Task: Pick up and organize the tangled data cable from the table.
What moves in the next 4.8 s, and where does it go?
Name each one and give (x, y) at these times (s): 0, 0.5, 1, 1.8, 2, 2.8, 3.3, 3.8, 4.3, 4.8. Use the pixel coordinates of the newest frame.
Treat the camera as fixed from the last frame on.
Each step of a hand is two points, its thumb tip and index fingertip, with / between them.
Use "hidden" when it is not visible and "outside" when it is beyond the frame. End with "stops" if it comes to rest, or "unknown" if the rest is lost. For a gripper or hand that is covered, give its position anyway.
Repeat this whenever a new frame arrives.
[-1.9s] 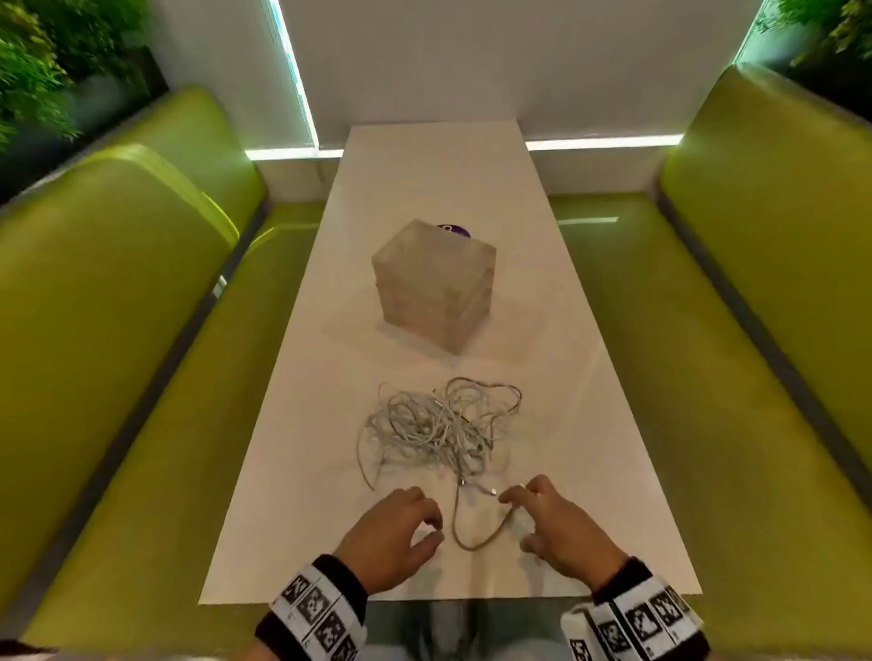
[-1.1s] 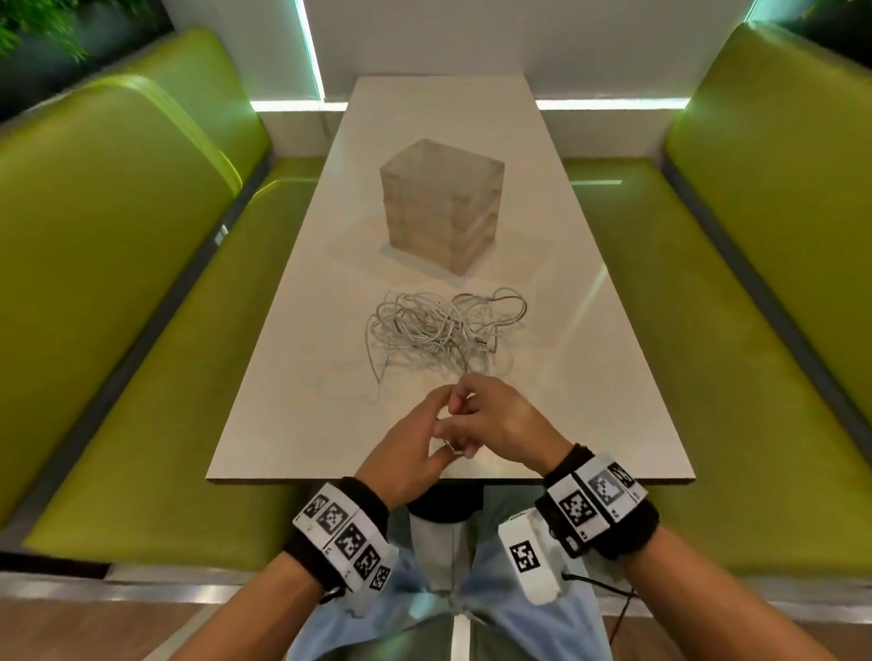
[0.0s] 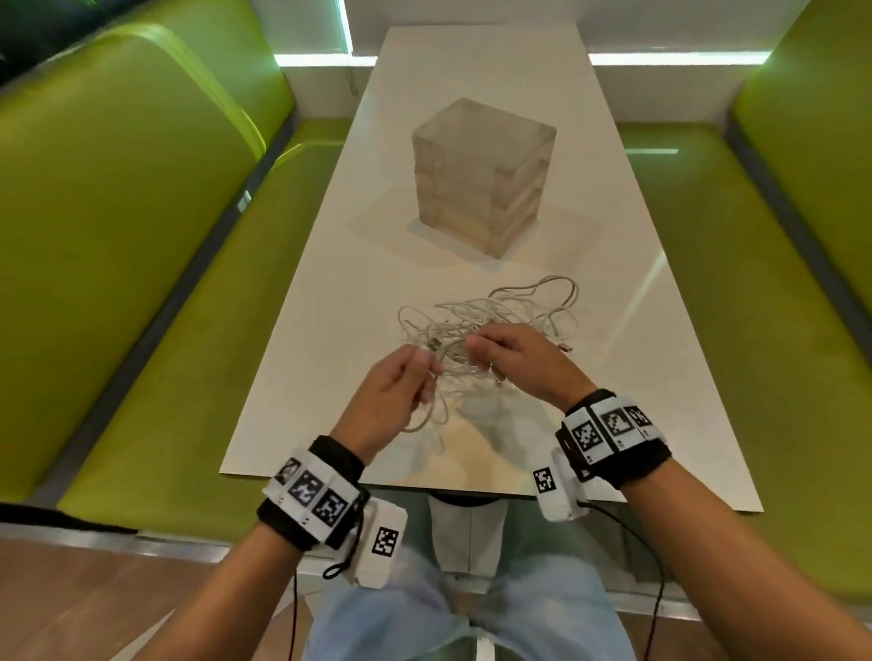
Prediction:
tangled white data cables: (488, 322) (496, 320) (480, 320) (489, 311) (469, 325) (478, 337) (472, 347) (479, 344) (468, 346) (490, 329)
grey USB cable: (431, 382) (440, 366) (356, 348) (418, 327) (367, 302) (394, 283) (413, 290) (429, 296) (344, 278) (406, 355)
left hand: (423, 349)/(438, 372) (426, 332)/(445, 354) (307, 281)/(335, 302) (427, 317)/(424, 328) (355, 291)/(354, 310) (415, 282)/(416, 293) (426, 301)/(422, 312) (425, 310)/(427, 311) (350, 287)/(353, 296) (424, 371)/(425, 371)
right hand: (467, 337)/(471, 364) (441, 356)/(440, 375) (465, 340)/(471, 357) (481, 335)/(473, 354) (499, 326)/(491, 342) (488, 329)/(481, 344) (486, 319)/(476, 328) (496, 320)/(490, 338) (504, 344)/(498, 340) (468, 372)/(459, 370)

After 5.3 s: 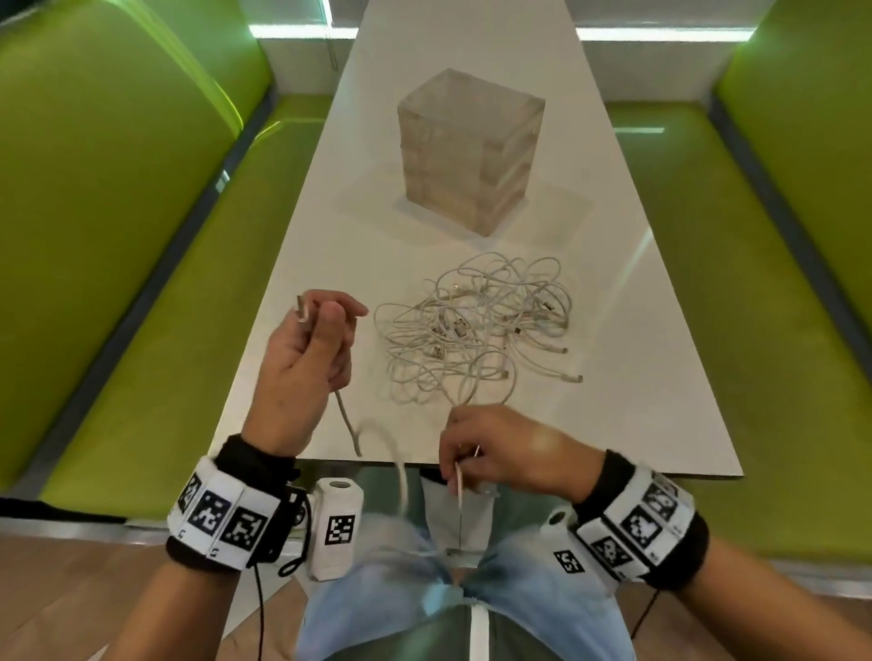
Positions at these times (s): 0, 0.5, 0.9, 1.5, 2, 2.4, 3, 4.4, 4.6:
tangled white data cables: (474, 324) (474, 324) (474, 324) (474, 324) (474, 324) (470, 313) (484, 308) (456, 338) (490, 294)
grey USB cable: (349, 425) (392, 418) (357, 419) (373, 419) (378, 413) (384, 424) (367, 411) (377, 420) (386, 405)
left hand: (334, 293)/(362, 313) (404, 333)/(447, 328) (336, 312)/(376, 316) (381, 346)/(392, 340) (391, 369)/(415, 379) (397, 351)/(420, 348) (367, 333)/(389, 328) (377, 347)/(402, 337) (370, 331)/(402, 314)
right hand: (460, 470)/(443, 472) (406, 432)/(401, 366) (445, 466)/(443, 465) (441, 426)/(426, 423) (412, 375)/(427, 369) (410, 423)/(409, 425) (480, 353)/(483, 357) (454, 277)/(440, 267) (419, 371)/(406, 353)

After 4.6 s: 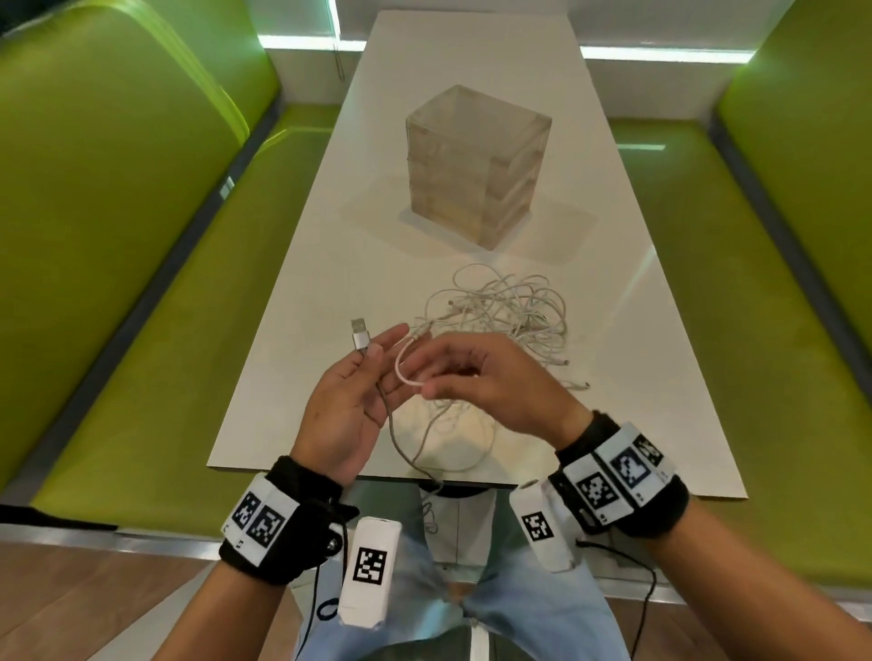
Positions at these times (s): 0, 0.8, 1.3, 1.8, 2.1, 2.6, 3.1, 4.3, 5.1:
tangled white data cables: (501, 316) (502, 330) (503, 321) (491, 328) (493, 323) (497, 330) (492, 340) stops
grey USB cable: (390, 420) (365, 412) (374, 434) (340, 403) (355, 422) (366, 425) (352, 423) (370, 405) (407, 413)
left hand: (375, 345)/(407, 328) (333, 322)/(350, 336) (389, 338)/(415, 352) (274, 298)/(311, 312) (368, 322)/(390, 343) (392, 335)/(393, 367) (319, 310)/(353, 329) (340, 323)/(346, 309) (383, 316)/(405, 317)
right hand: (424, 387)/(411, 368) (419, 394)/(420, 408) (431, 343)/(432, 366) (445, 383)/(442, 404) (449, 367)/(444, 384) (445, 355)/(441, 361) (455, 510)/(456, 504) (418, 411)/(415, 428) (459, 443)/(500, 452)

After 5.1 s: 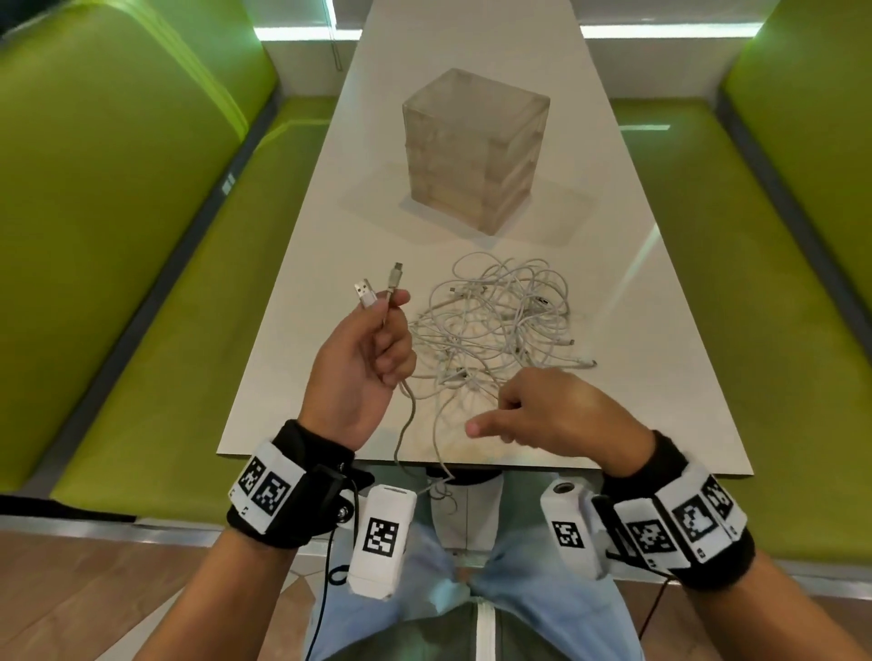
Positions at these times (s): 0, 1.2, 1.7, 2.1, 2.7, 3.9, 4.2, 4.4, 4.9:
tangled white data cables: (493, 322) (493, 322) (487, 328) (493, 329) (492, 317) (473, 315) (456, 327) (452, 336) (494, 306)
grey USB cable: (409, 395) (394, 400) (408, 407) (415, 408) (450, 398) (378, 348) (345, 358) (354, 367) (423, 373)
left hand: (383, 300)/(404, 300) (369, 306)/(389, 330) (392, 316)/(409, 343) (400, 314)/(418, 340) (451, 332)/(466, 319) (311, 256)/(338, 267) (272, 264)/(297, 279) (306, 273)/(331, 286) (454, 308)/(456, 295)
right hand: (462, 424)/(503, 432) (481, 364)/(469, 355) (508, 311)/(510, 325) (564, 369)/(563, 362) (465, 322)/(469, 320) (415, 357)/(414, 349) (448, 352)/(459, 372) (470, 311)/(470, 332) (439, 300)/(437, 326)

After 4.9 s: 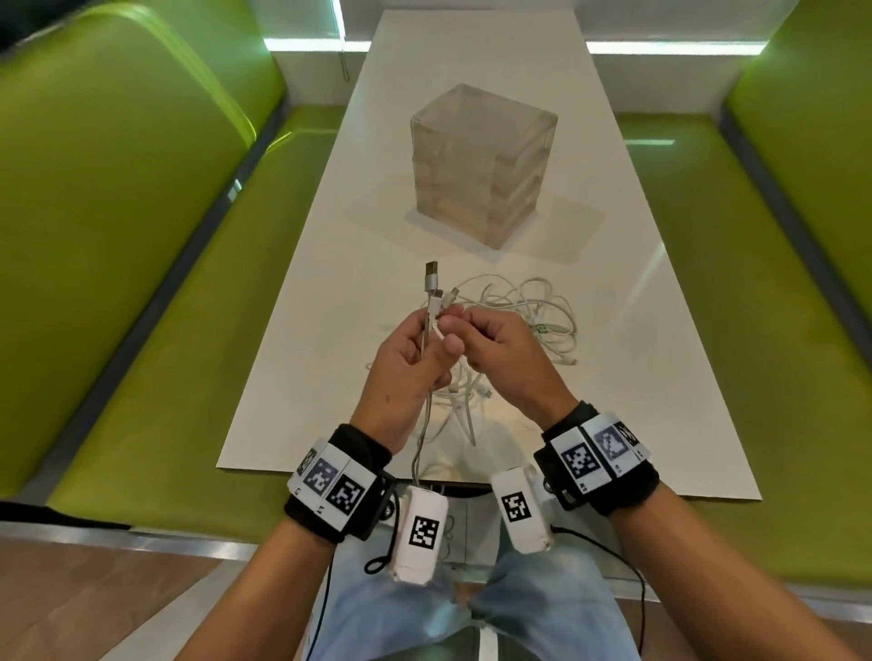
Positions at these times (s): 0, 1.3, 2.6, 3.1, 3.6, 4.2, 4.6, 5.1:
tangled white data cables: (501, 327) (462, 359) (468, 362) (481, 355) (490, 364) stops
grey USB cable: (428, 393) (354, 373) (385, 396) (385, 421) (375, 409) (395, 411) (407, 388) (403, 399)
left hand: (461, 328)/(463, 314) (318, 277)/(323, 294) (409, 339)/(407, 360) (402, 327)/(418, 342) (364, 306)/(383, 317) (382, 310)/(392, 327) (395, 321)/(412, 339) (396, 330)/(396, 295)
right hand: (445, 318)/(442, 344) (481, 325)/(476, 346) (465, 371)/(439, 291) (449, 373)/(437, 372) (455, 535)/(416, 487) (410, 455)/(404, 470) (413, 410)/(402, 421) (406, 427)/(399, 454)

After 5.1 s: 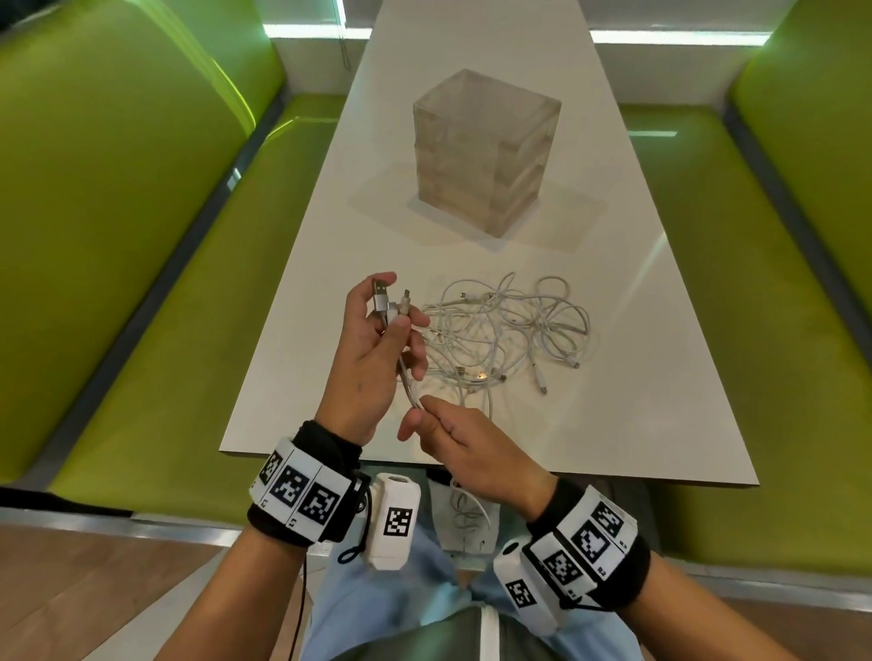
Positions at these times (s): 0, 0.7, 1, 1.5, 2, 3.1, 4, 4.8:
tangled white data cables: (497, 331) (497, 331) (497, 331) (497, 331) (495, 334) (511, 313) (465, 319) (492, 316)
grey USB cable: (406, 382) (400, 386) (412, 372) (394, 401) (397, 409) (412, 394) (360, 374) (360, 372)
left hand: (400, 313)/(399, 279) (404, 311)/(406, 300) (407, 317)/(423, 307) (386, 314)/(384, 330) (381, 323)/(397, 346) (404, 324)/(429, 340) (353, 284)/(368, 299) (362, 282)/(361, 298)
right hand: (409, 410)/(402, 437) (407, 416)/(391, 425) (418, 387)/(406, 404) (518, 366)/(507, 368) (458, 427)/(465, 403) (429, 368)/(450, 348) (444, 277)/(457, 293) (446, 295)/(463, 301)

